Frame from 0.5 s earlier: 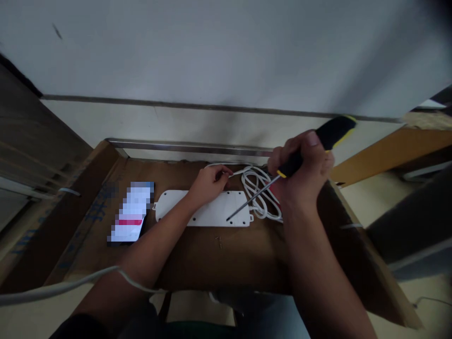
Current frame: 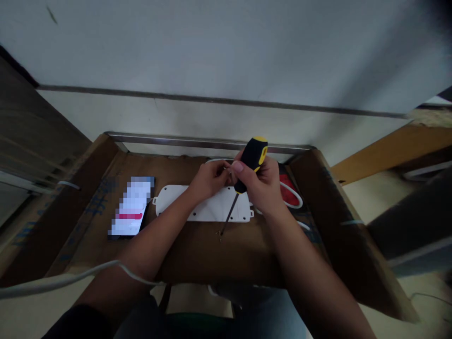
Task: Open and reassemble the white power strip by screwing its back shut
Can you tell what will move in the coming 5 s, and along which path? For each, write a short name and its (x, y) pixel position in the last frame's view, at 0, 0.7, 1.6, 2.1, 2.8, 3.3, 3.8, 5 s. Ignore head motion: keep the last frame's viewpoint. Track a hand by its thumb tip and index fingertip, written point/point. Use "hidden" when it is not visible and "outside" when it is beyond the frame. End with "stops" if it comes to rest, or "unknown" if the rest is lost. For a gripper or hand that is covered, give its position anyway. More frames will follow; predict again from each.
black and yellow screwdriver: (245, 175) (282, 156) (297, 148) (297, 148) (302, 147) (303, 147) (296, 150) (253, 133)
small metal screw: (220, 234) (228, 220) (229, 188) (229, 187) (231, 186) (229, 188) (229, 188) hidden
left hand: (228, 172)/(231, 176) (231, 172)/(235, 175) (229, 170)/(234, 175) (228, 176)/(234, 176) (234, 189)/(236, 184) (225, 189)/(236, 185) (226, 183)/(236, 185) (241, 182)/(233, 181)
right hand: (230, 163)/(234, 171) (286, 127)/(281, 148) (321, 119)/(302, 142) (320, 120)/(302, 141) (326, 119)/(307, 140) (328, 117)/(310, 141) (298, 122)/(292, 145) (278, 102)/(257, 90)

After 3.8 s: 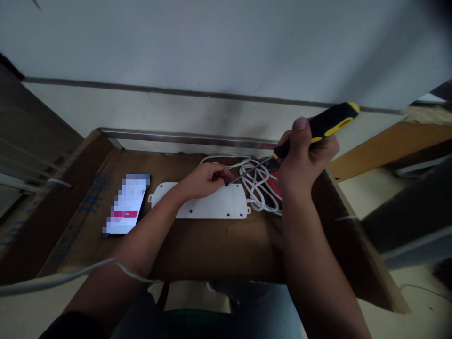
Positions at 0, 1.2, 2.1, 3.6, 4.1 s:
black and yellow screwdriver: (293, 145) (248, 125) (261, 129) (255, 134) (249, 130)
left hand: (223, 181)/(233, 182) (237, 178)/(230, 178) (240, 178)/(231, 175) (243, 180)/(233, 177) (243, 179)/(231, 173)
right hand: (295, 116)/(289, 140) (274, 92)/(253, 81) (250, 117)/(246, 98) (226, 129)/(261, 115) (229, 125)/(239, 111)

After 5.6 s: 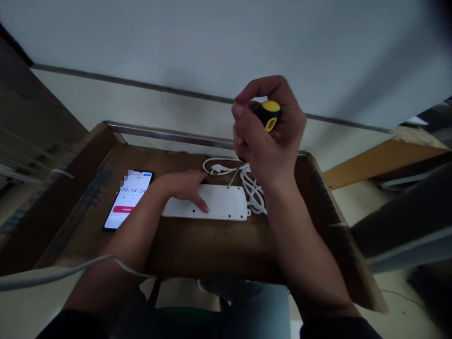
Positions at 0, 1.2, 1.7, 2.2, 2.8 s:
black and yellow screwdriver: (257, 132) (252, 158) (259, 146) (247, 154) (226, 168)
white power strip: (203, 202) (207, 202) (210, 201) (215, 199) (216, 200)
left hand: (207, 212)/(208, 187) (215, 208)/(210, 185) (222, 204)/(214, 187) (216, 184)/(217, 183) (214, 182)/(215, 184)
right hand: (236, 103)/(243, 106) (263, 97)/(278, 131) (274, 80)/(274, 125) unknown

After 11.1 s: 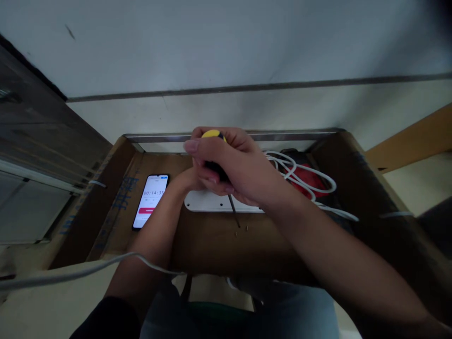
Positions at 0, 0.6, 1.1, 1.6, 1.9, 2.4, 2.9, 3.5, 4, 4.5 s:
black and yellow screwdriver: (218, 168) (212, 173) (263, 138) (274, 123) (271, 124) (266, 129) (268, 128) (270, 127) (230, 122) (206, 130)
small metal screw: (236, 234) (236, 234) (225, 210) (217, 181) (216, 181) (216, 181) (216, 181) (215, 182) hidden hidden
right hand: (174, 144)/(215, 168) (167, 146)/(207, 170) (254, 66)/(270, 103) (304, 51)/(299, 98) (304, 53)/(294, 99) (289, 68)/(288, 104) (301, 61)/(292, 104) (305, 59)/(294, 100) (233, 42)/(229, 98) (195, 85)/(189, 82)

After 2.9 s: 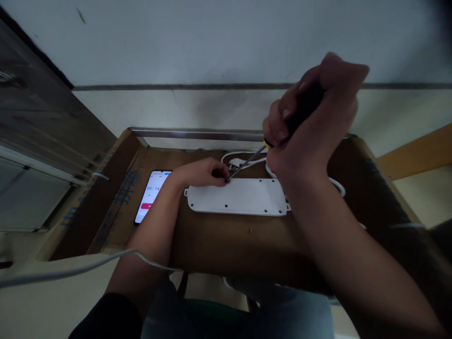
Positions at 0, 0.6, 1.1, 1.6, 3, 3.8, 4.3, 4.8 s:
black and yellow screwdriver: (286, 128) (288, 128) (252, 119) (227, 126) (237, 117) (246, 123) (253, 124) (236, 133)
left hand: (226, 185)/(226, 184) (221, 185)/(226, 182) (221, 180)/(229, 181) (230, 165)/(236, 175) (236, 161)/(232, 163) (243, 159)/(232, 161) (227, 209)/(233, 180) unknown
right hand: (332, 58)/(317, 103) (338, 55)/(319, 100) (272, 28)/(252, 94) (222, 75)/(211, 73) (220, 129)/(236, 113) (225, 133)/(237, 112) (216, 132)/(250, 108) (217, 139)/(234, 118)

